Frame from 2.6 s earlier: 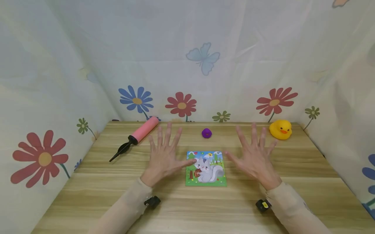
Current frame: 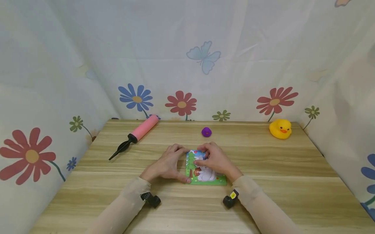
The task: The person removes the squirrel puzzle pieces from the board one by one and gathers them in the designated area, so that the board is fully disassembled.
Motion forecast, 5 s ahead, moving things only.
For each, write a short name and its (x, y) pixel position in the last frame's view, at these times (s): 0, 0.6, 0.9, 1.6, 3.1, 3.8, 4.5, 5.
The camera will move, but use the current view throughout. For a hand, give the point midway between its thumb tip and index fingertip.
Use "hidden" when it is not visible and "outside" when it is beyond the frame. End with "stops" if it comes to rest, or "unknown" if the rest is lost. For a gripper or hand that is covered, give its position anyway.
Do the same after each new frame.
puzzle piece with treetop and sky: (194, 156) (194, 156) (194, 156) (195, 155) (197, 153) (214, 141) (248, 132) (266, 134)
right hand: (192, 155) (192, 156) (192, 157) (194, 156) (197, 152) (213, 141) (246, 132) (265, 135)

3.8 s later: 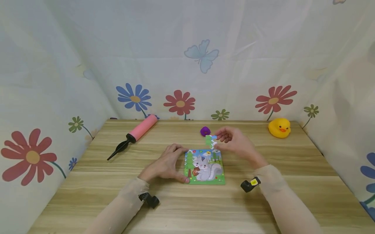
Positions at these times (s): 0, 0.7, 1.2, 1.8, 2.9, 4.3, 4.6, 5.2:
puzzle piece with treetop and sky: (212, 140) (245, 132) (264, 134) (270, 151) (268, 157) stops
right hand: (210, 141) (244, 132) (263, 134) (268, 150) (264, 155) (268, 139) (265, 124) (237, 119)

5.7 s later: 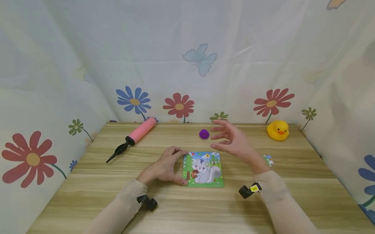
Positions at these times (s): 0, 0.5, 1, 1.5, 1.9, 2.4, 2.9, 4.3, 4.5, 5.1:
right hand: (208, 133) (198, 147) (193, 156) (193, 160) (191, 165) stops

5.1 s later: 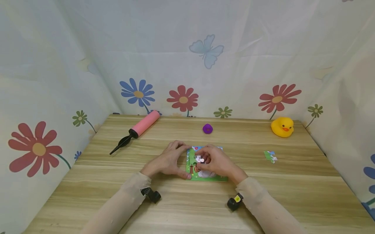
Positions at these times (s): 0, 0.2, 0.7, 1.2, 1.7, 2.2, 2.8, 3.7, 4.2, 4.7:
puzzle piece with tree and squirrel face: (197, 159) (198, 154) (210, 142) (234, 133) (261, 133) (272, 143) (276, 164) (276, 170) stops
right hand: (193, 159) (195, 155) (206, 143) (229, 134) (255, 133) (267, 143) (269, 162) (269, 169) stops

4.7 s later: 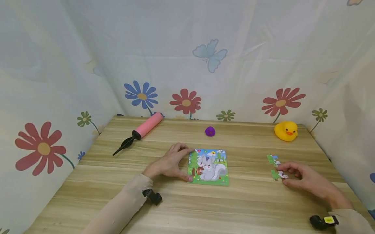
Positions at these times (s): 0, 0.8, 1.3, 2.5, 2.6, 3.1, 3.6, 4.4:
right hand: (272, 172) (275, 158) (260, 134) (201, 147) (199, 150) (196, 164) (193, 170) (194, 171)

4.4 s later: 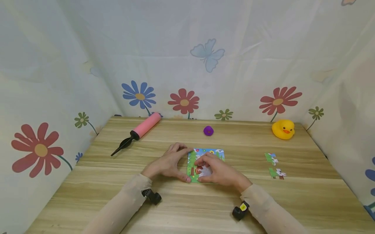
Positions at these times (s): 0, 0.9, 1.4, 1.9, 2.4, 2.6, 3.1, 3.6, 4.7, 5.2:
puzzle piece with tree trunk and acorn: (196, 174) (196, 173) (197, 171) (209, 151) (240, 133) (253, 131) (278, 136) (285, 154) (283, 191) (282, 192)
right hand: (193, 171) (192, 171) (193, 168) (205, 150) (236, 133) (250, 131) (273, 136) (280, 152) (276, 187) (276, 187)

